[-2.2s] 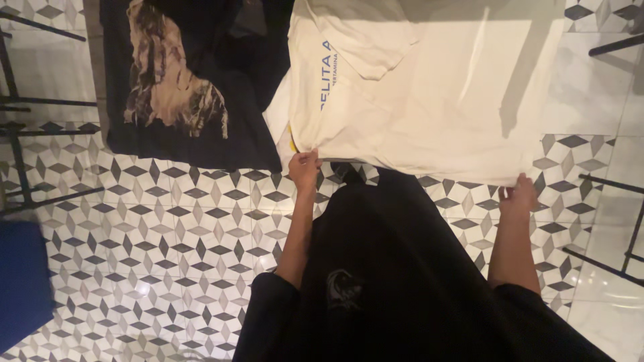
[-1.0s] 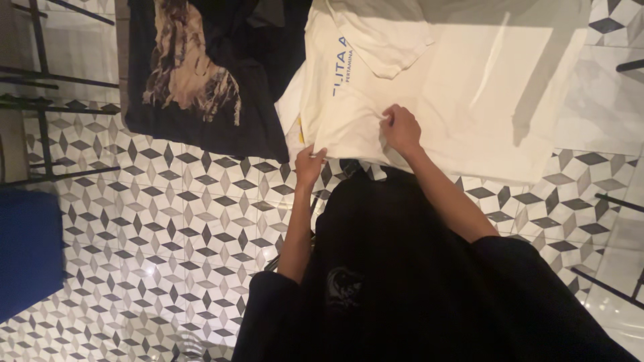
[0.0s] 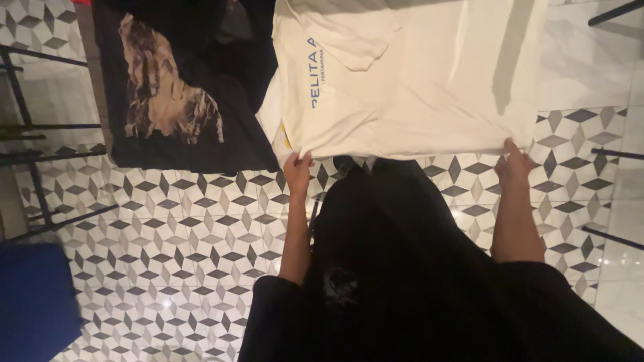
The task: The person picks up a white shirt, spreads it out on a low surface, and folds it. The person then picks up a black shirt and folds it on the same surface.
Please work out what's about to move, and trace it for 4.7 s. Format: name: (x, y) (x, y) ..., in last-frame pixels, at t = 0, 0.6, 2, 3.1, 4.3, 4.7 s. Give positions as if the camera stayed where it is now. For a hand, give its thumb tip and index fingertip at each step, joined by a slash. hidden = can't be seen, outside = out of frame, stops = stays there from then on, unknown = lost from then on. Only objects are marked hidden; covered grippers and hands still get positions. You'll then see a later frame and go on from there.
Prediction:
white T-shirt with blue lettering: (408, 78) (407, 57) (431, 57) (423, 60) (419, 90) (419, 91)
left hand: (309, 153)/(306, 154) (305, 143)/(301, 145) (322, 72)/(316, 69) (333, 124)/(335, 111) (326, 59)/(325, 35) (325, 57)/(325, 33)
right hand: (511, 138)/(533, 149) (518, 146)/(546, 142) (570, 58)/(570, 60) (524, 115)/(522, 112) (531, 40)/(529, 22) (535, 44)/(537, 40)

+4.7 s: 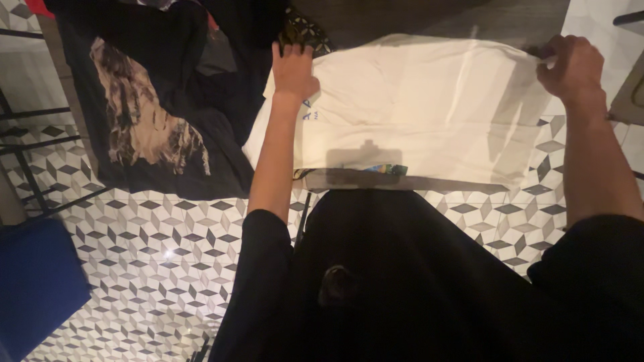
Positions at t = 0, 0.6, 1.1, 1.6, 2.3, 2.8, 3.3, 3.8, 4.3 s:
white T-shirt with blue lettering: (413, 109) (408, 128) (404, 135) (403, 141) stops
left hand: (307, 77)/(307, 51) (294, 115)/(296, 112) (285, 117)/(289, 104) (286, 110)/(280, 119) (274, 118)/(266, 123) (323, 132)/(300, 112) (366, 144)/(367, 119) (490, 159)/(523, 144) (536, 151)/(571, 138)
right hand: (546, 69)/(550, 64) (578, 114)/(576, 116) (537, 147)/(536, 148) (373, 160)/(378, 145) (357, 153)/(363, 145) (351, 157)/(361, 125) (488, 148)/(522, 127) (494, 163)/(527, 150) (509, 163)/(545, 157)

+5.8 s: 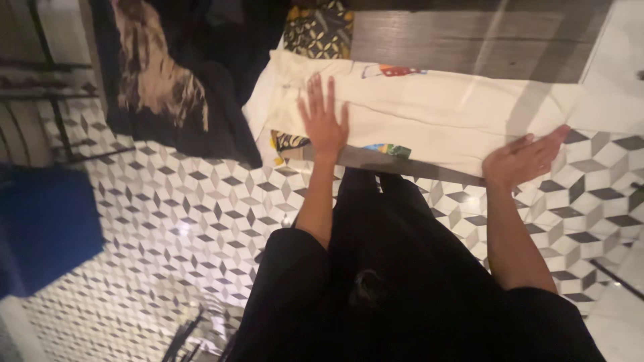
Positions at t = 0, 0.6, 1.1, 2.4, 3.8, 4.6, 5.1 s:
white T-shirt with blue lettering: (418, 113) (418, 113) (418, 113) (418, 113) (400, 65) (419, 64) (418, 87)
left hand: (348, 105)/(334, 78) (279, 119)/(253, 103) (269, 117)/(249, 98) (321, 66)/(315, 30) (478, 6)/outside (490, 4)/(508, 4) (467, 28)/(481, 29)
right hand: (531, 135)/(563, 128) (287, 101)/(274, 79) (264, 96)/(258, 58) (416, 104)/(452, 85) (452, 104)/(464, 115) (470, 101)/(489, 106) (461, 119)/(478, 121)

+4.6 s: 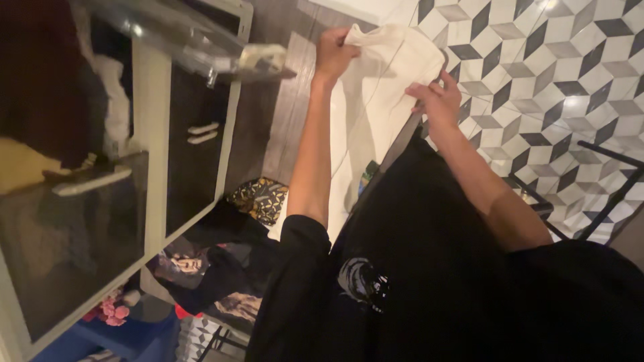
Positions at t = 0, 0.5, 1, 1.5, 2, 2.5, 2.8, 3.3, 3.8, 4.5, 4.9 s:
white T-shirt with blue lettering: (362, 116) (364, 130) (362, 136) (360, 143) (348, 179) (348, 179) (348, 179) (348, 179) (385, 182) (384, 164) (419, 118)
left hand: (357, 50)/(364, 37) (352, 76)/(360, 66) (333, 114)/(335, 101) (357, 130)/(337, 117) (402, 149)/(375, 127) (416, 159)/(392, 136) (420, 164)/(399, 149) (406, 203)/(378, 219) (399, 189)/(392, 209) (399, 175)/(388, 182) (460, 133)/(449, 115)
right hand: (417, 87)/(435, 71) (420, 104)/(431, 90) (405, 144)/(402, 135) (395, 168)/(396, 155) (397, 144)/(388, 114) (419, 155)/(413, 123) (444, 165)/(426, 117) (387, 149)/(376, 135) (370, 168)/(349, 156) (378, 131)/(367, 132) (425, 66)/(414, 66)

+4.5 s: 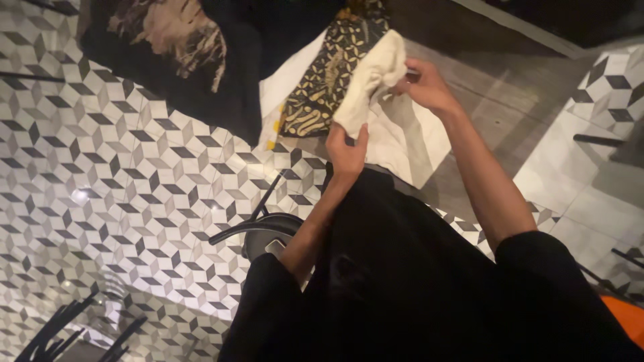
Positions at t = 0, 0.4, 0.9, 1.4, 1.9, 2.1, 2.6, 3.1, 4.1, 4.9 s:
white T-shirt with blue lettering: (387, 111) (427, 127) (427, 126) (421, 121) (412, 108) (418, 91) stops
left hand: (364, 125)/(352, 116) (411, 161)/(428, 149) (422, 181)/(434, 158) (381, 123)/(369, 105) (388, 142)/(379, 144) (386, 121)/(382, 93) (395, 116)/(398, 83) (400, 107)/(423, 86) (406, 97)/(421, 69) (388, 93)/(396, 63)
right hand: (393, 85)/(388, 72) (455, 108)/(453, 97) (466, 116)/(467, 109) (425, 137)/(448, 127) (446, 81)/(461, 63) (413, 121)/(438, 97) (408, 120)/(430, 101) (411, 114)/(433, 94) (424, 97)/(449, 76) (425, 112)/(456, 97)

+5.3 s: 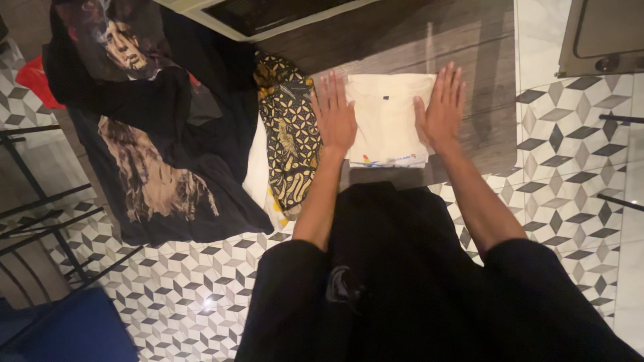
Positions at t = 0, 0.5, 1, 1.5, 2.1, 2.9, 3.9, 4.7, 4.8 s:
white T-shirt with blue lettering: (388, 119) (388, 119) (388, 119) (388, 119) (388, 119) (388, 119) (388, 119) (390, 132) (391, 129)
left lower cabinet door, dark translucent: (267, 14) (267, 14) (267, 14) (267, 14) outside (216, 66) (216, 89) stops
left hand: (357, 101)/(346, 75) (361, 135)/(360, 109) (379, 131)/(379, 102) (329, 79)/(317, 50) outside (270, 130)/(246, 117) (283, 153)/(269, 149) (376, 150)/(366, 130) (374, 146)/(365, 126)
right hand: (415, 94)/(445, 65) (401, 130)/(419, 98) (390, 125)/(400, 96) (417, 59)/(421, 32) outside (469, 55)/(500, 37) (450, 121)/(459, 117) (406, 146)/(406, 127) (411, 143)/(410, 119)

